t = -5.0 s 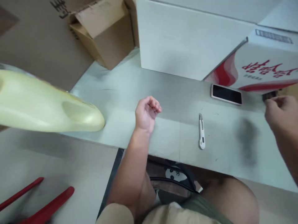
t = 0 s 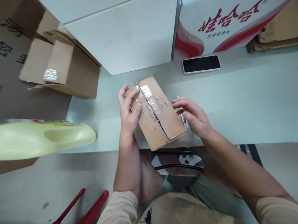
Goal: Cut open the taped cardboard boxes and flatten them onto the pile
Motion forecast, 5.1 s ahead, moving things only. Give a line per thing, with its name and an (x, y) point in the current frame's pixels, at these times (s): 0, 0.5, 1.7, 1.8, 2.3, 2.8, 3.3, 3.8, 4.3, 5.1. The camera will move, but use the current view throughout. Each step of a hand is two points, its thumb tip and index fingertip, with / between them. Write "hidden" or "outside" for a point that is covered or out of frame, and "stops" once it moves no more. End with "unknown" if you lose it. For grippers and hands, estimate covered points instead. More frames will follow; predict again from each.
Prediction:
small taped cardboard box: (157, 113) (158, 113) (166, 119) (167, 120) (166, 119) stops
white utility knife: (183, 118) (182, 108) (203, 138) (199, 139) (199, 143) (194, 147) (181, 147) (178, 146) (180, 147) (183, 146)
left hand: (142, 106)/(138, 92) (141, 106)/(140, 94) (154, 109)/(154, 97) stops
right hand: (179, 112)/(172, 109) (178, 112)/(178, 105) (175, 130)/(169, 125) (173, 128)/(169, 124) (172, 127)/(173, 124) (166, 134)/(167, 130) (168, 130)/(169, 131) (171, 128)/(173, 134) (171, 128)/(174, 136) (179, 129)/(175, 134)

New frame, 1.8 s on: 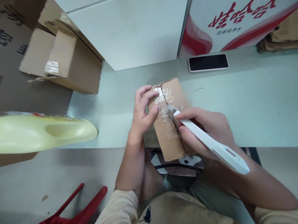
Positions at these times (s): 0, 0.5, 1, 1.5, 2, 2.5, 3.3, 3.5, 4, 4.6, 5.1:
white utility knife: (208, 139) (208, 144) (202, 149) (187, 147) (183, 146) (185, 147) (189, 146) (191, 149) (195, 152) (199, 153) (203, 157)
right hand: (179, 127)/(175, 123) (178, 127)/(180, 123) (173, 133)/(173, 129) (173, 129)/(174, 131) (176, 127)/(178, 134) (176, 127)/(179, 135) (185, 129)/(180, 134) (182, 128)/(183, 135) (183, 130)/(183, 136) (184, 131)/(187, 137) (186, 134)/(191, 141)

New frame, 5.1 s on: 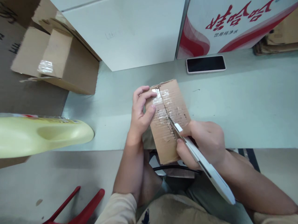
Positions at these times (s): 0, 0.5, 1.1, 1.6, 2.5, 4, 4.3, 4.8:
small taped cardboard box: (169, 119) (168, 119) (170, 121) (174, 122) (169, 122) (157, 109) (163, 92) (172, 90)
white utility knife: (202, 161) (206, 165) (223, 174) (240, 148) hidden (196, 102) (196, 102) hidden
left hand: (156, 108)/(156, 96) (156, 108)/(156, 96) (150, 108)/(150, 95) (165, 121)/(171, 116) (162, 120)/(159, 120) (144, 111)/(138, 99) (139, 107)/(132, 91) (142, 97)/(142, 100)
right hand: (184, 136)/(189, 145) (185, 140)/(193, 148) (193, 145)/(202, 160) (213, 139)/(227, 147) unknown

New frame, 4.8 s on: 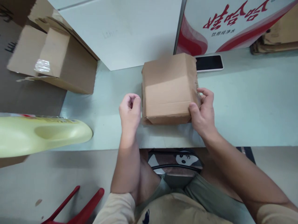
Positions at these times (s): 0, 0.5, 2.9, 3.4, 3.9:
small taped cardboard box: (170, 89) (169, 89) (158, 87) (171, 107) (163, 95)
left hand: (140, 96)/(140, 99) (141, 99)/(136, 89) unknown
right hand: (189, 103)/(195, 90) (193, 102)/(198, 91) (231, 88)/(211, 89) (195, 114)/(202, 94) (245, 80)/(221, 87)

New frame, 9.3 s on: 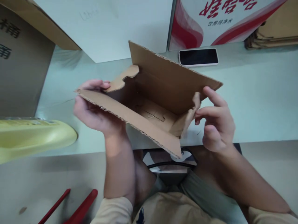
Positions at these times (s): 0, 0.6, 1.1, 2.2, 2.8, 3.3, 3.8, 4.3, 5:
longer taped cardboard box: (149, 103) (152, 109) (152, 109) (156, 67) (161, 88) (152, 98) stops
white utility knife: (193, 94) (193, 94) (193, 94) (193, 94) (193, 94) (193, 94) (193, 94) (193, 94) (187, 100)
left hand: (74, 94)/(100, 84) (113, 85)/(107, 79) (115, 95)/(122, 87) (110, 87)/(124, 95) (135, 93)/(145, 101) (129, 95)/(126, 85) (149, 111)/(144, 90) (149, 110)/(142, 91) (145, 114)/(142, 91)
right hand: (202, 128)/(189, 114) (183, 133)/(178, 109) (189, 122)/(182, 101) (182, 142)/(171, 115) (184, 130)/(173, 111) (177, 137)/(167, 118) (176, 135)/(170, 121) (179, 135)/(170, 119) (178, 110)/(181, 109)

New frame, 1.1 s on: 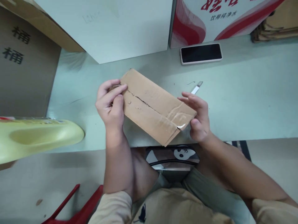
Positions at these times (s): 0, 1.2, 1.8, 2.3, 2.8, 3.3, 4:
longer taped cardboard box: (155, 107) (158, 65) (163, 87) (154, 96) stops
white utility knife: (196, 90) (196, 90) (196, 90) (196, 90) (196, 90) (196, 90) (190, 97)
left hand: (118, 94)/(124, 86) (113, 87)/(127, 94) (137, 92)/(147, 100) (131, 94)/(128, 85) (151, 109)/(145, 89) (150, 108)/(144, 90) (147, 112)/(144, 90)
right hand: (190, 120)/(184, 98) (184, 139)/(172, 112) (186, 127)/(175, 109) (178, 134)/(169, 116) (178, 132)/(171, 118) (180, 132)/(172, 116) (181, 108)/(183, 107)

